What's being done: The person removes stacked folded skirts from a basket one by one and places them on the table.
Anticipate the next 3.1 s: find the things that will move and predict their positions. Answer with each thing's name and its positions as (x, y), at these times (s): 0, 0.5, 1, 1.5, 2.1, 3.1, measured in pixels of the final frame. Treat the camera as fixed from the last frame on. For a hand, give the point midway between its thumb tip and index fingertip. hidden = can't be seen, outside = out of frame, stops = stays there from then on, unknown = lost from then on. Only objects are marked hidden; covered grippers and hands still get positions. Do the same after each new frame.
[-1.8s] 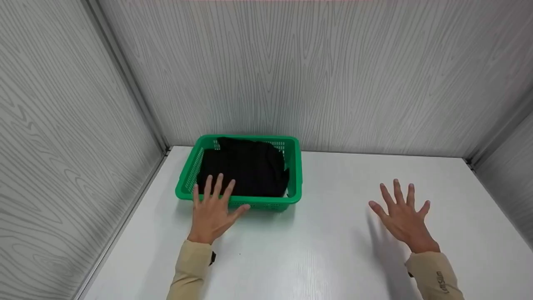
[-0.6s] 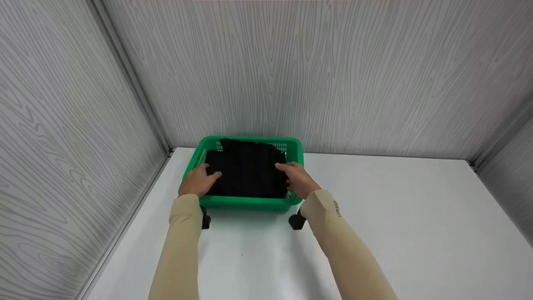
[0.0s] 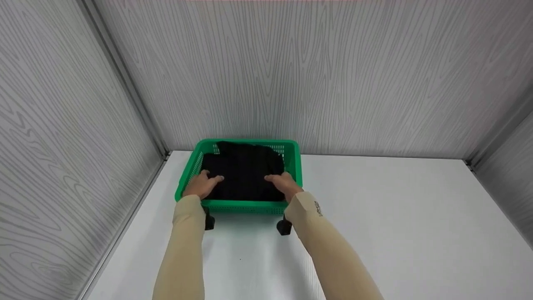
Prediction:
left hand: (211, 169) (207, 173) (208, 172) (210, 173) (226, 179) (220, 161)
right hand: (273, 172) (265, 175) (263, 178) (262, 176) (258, 172) (264, 165)

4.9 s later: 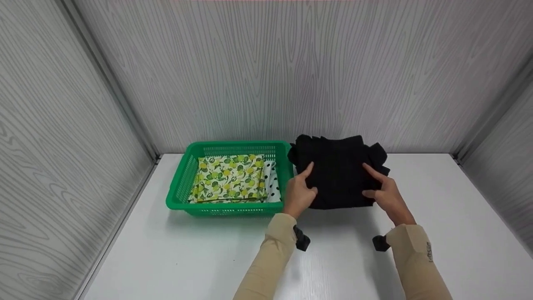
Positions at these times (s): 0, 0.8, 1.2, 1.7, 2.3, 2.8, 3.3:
black folded skirt: (337, 172) (341, 193) stops
left hand: (310, 170) (309, 190) (307, 189) (310, 187) (294, 171) (258, 169) (239, 171)
right hand: (360, 174) (364, 195) (364, 193) (367, 192) (341, 172) (313, 165) (298, 162)

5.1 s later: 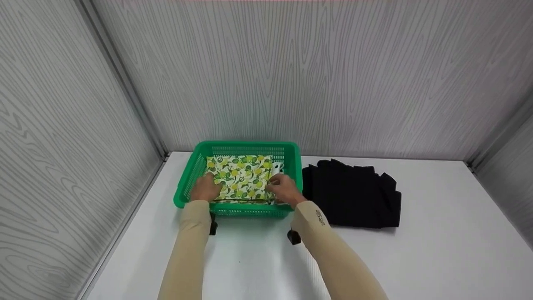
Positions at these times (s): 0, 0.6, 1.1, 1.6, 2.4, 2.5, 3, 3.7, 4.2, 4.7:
left hand: (214, 176) (211, 182) (214, 179) (211, 178) (213, 180) (215, 181) (218, 182) (221, 186) (219, 178) (217, 166)
right hand: (264, 180) (258, 189) (263, 182) (261, 185) (257, 187) (256, 187) (257, 187) (257, 189) (260, 181) (262, 170)

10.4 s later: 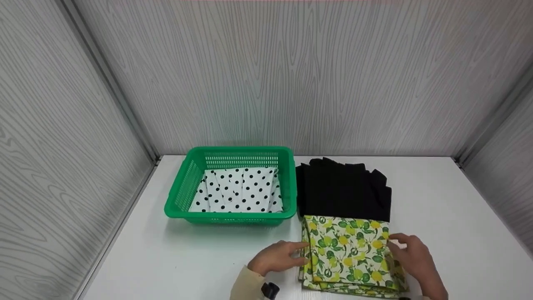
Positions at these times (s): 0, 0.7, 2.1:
left hand: (306, 248) (246, 195) (207, 167)
right hand: (381, 236) (299, 193) (266, 170)

